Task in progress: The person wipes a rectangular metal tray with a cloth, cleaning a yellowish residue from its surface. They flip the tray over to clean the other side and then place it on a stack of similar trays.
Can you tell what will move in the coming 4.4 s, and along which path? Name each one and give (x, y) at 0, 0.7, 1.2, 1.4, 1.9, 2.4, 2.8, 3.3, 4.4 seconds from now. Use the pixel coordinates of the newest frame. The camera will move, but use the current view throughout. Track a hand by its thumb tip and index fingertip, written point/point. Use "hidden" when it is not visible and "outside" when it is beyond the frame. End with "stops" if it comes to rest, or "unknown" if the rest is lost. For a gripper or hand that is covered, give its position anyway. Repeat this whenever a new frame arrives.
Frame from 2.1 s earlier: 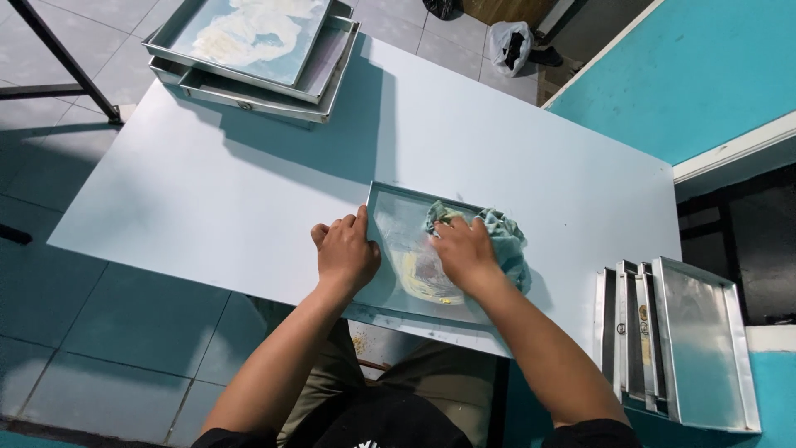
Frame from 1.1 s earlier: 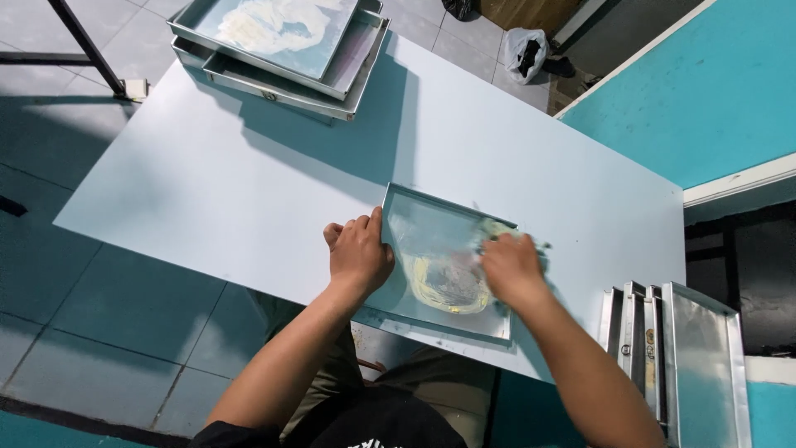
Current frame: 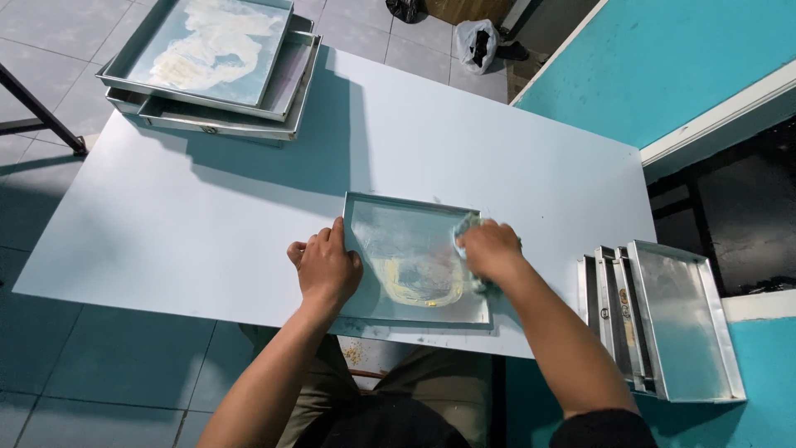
light green cloth: (479, 246) (494, 249) (494, 284) (498, 272) (496, 304) (495, 280) (495, 309) (496, 294) (503, 302)
right hand: (474, 255)/(465, 254) (490, 249)/(470, 244) (476, 301)/(468, 306) (472, 269)/(471, 277) (465, 316)/(471, 325) (473, 270)/(467, 267) (479, 316)/(471, 309) (484, 254)/(474, 254) (479, 314)/(479, 323)

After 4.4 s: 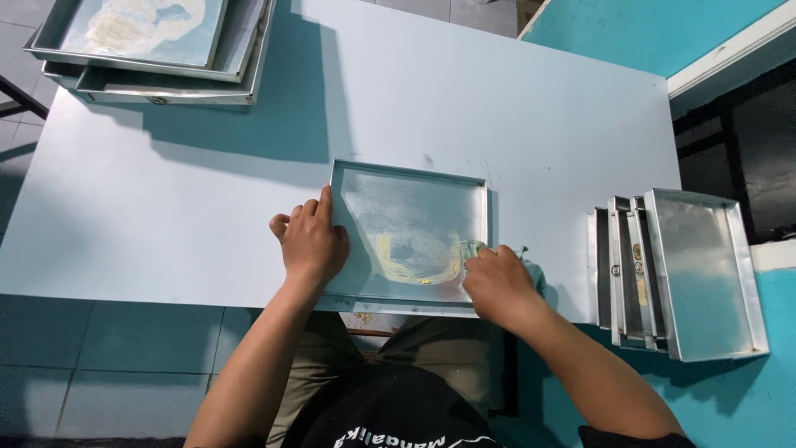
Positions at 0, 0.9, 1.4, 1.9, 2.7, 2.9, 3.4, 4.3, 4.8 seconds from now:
light green cloth: (504, 268) (495, 251) (487, 263) (496, 265) (511, 283) (493, 250) (507, 278) (499, 274) (480, 220)
right hand: (477, 282)/(478, 291) (478, 247)/(467, 255) (461, 273)/(453, 278) (458, 276)/(453, 284) (446, 288)/(445, 298) (460, 247)/(453, 257) (458, 289)/(447, 299) (459, 297)/(447, 284) (462, 215)/(448, 209)

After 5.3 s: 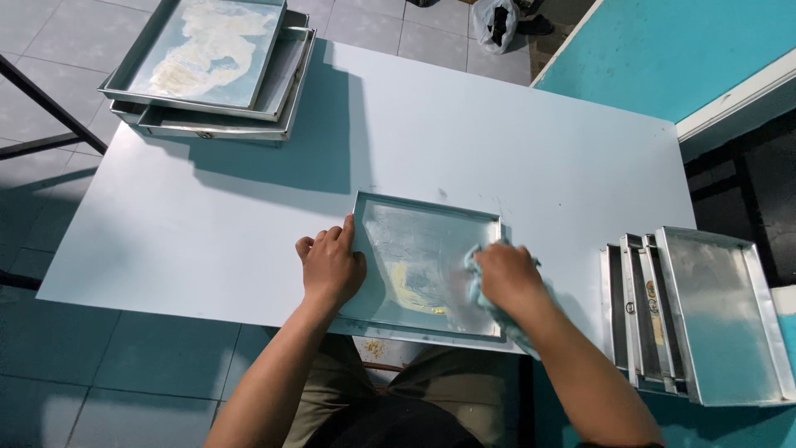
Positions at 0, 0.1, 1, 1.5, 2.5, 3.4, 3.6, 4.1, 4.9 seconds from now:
light green cloth: (498, 284) (498, 266) (498, 251) (509, 270) (502, 250) (483, 250) (492, 242) (471, 252) (481, 256)
right hand: (490, 268)/(479, 270) (485, 250)/(474, 251) (472, 234)/(462, 235) (497, 286)/(480, 286) (480, 238)/(462, 238) (468, 239)/(448, 235) (427, 220)/(424, 228) (403, 261)/(391, 260) (414, 267)/(413, 268)

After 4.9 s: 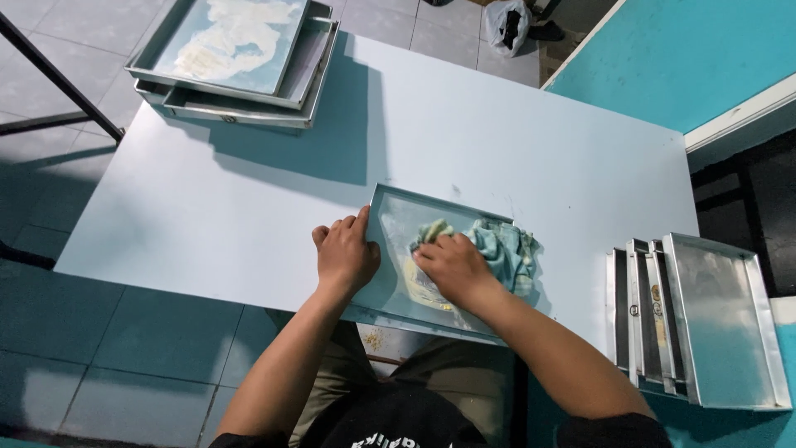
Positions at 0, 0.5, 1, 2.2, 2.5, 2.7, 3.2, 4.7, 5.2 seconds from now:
light green cloth: (491, 253) (512, 242) (532, 255) (504, 275) (517, 273) (511, 275) (518, 274) (507, 272) (504, 267)
right hand: (424, 260)/(423, 261) (473, 255)/(473, 262) (498, 278)/(500, 287) (450, 320)/(458, 325) (475, 318)/(490, 323) (455, 317)/(465, 328) (484, 326)/(497, 328) (466, 311)/(471, 319) (438, 275)/(435, 281)

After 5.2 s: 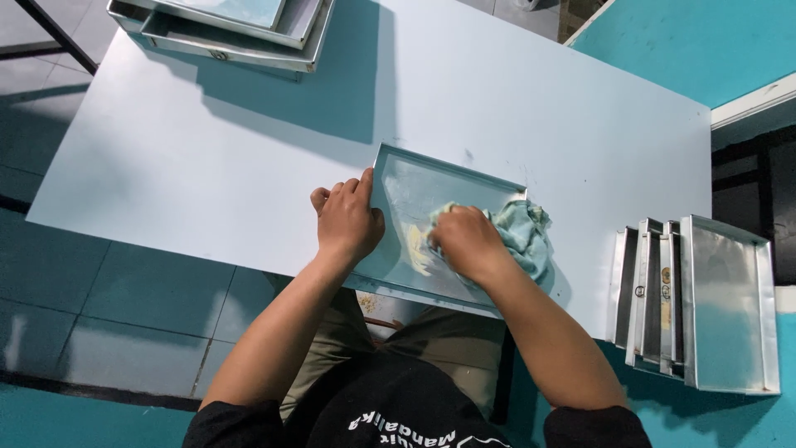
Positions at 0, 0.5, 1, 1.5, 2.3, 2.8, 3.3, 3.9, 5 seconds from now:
light green cloth: (514, 239) (516, 244) (514, 237) (515, 230) (526, 219) (517, 230) (515, 225) (515, 235) (489, 234)
right hand: (443, 244)/(440, 250) (491, 280)/(469, 272) (462, 247)/(443, 251) (508, 239)/(493, 244) (498, 233)/(497, 244) (478, 265)/(464, 268) (480, 221)/(466, 201) (477, 279)/(460, 276) (418, 248)/(401, 238)

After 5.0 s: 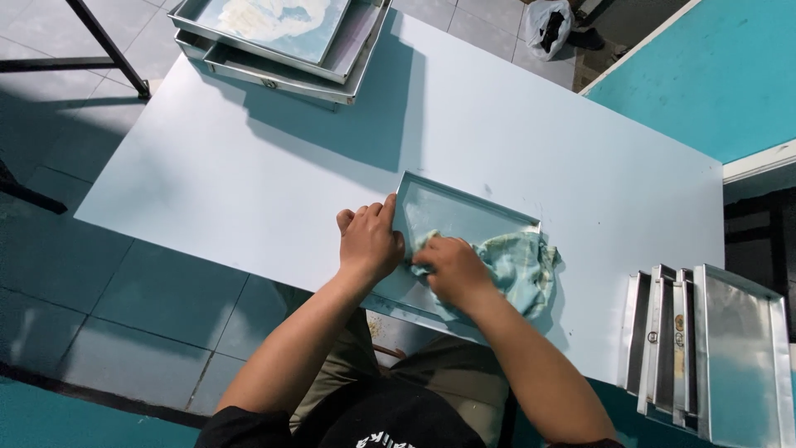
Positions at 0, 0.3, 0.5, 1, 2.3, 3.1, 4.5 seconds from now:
light green cloth: (504, 268) (511, 275) (514, 271) (496, 275) (493, 265) (487, 275) (497, 256)
left hand: (391, 234)/(393, 201) (391, 233)/(392, 202) (394, 229)/(394, 202) (394, 225)/(394, 200) (404, 185)/(394, 187) (397, 181)/(398, 192) (404, 184)/(403, 191)
right hand: (433, 275)/(417, 264) (463, 306)/(439, 294) (486, 294)/(460, 276) (423, 288)/(405, 279) (417, 241)/(406, 220) (412, 286)/(392, 281) (434, 251)/(417, 236)

